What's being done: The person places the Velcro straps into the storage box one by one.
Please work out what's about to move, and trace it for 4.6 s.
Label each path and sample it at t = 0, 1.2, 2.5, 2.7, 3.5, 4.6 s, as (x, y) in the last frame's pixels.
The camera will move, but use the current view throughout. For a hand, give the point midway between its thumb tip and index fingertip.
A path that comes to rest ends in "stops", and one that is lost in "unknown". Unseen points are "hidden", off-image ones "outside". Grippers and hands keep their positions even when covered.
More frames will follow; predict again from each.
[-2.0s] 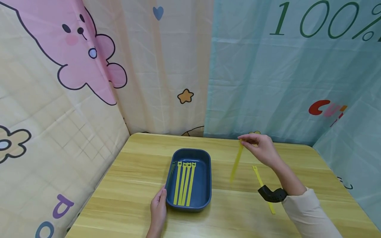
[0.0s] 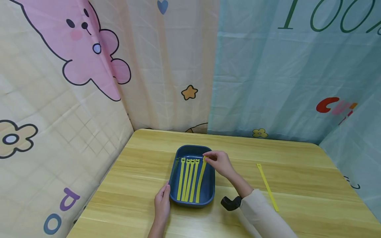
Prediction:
right hand: (202, 158) (202, 158) (233, 157) (241, 156) (259, 161) (257, 165)

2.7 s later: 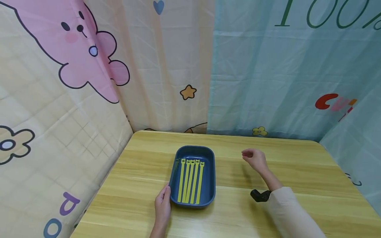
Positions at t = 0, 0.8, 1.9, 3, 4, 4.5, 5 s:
yellow Velcro strap: (265, 181) (265, 181) (266, 182) (269, 174) (280, 163) (292, 160) hidden
right hand: (241, 156) (259, 160) (258, 164) (265, 156) (269, 150) stops

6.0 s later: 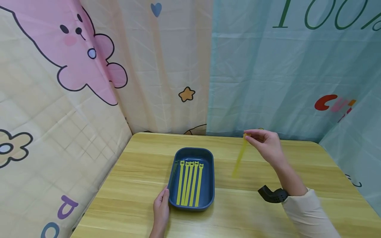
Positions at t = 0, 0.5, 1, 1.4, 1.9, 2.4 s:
yellow Velcro strap: (240, 157) (221, 161) (210, 178) (208, 185) (206, 184) (205, 183)
right hand: (244, 136) (226, 140) (212, 158) (208, 165) (206, 161) (205, 161)

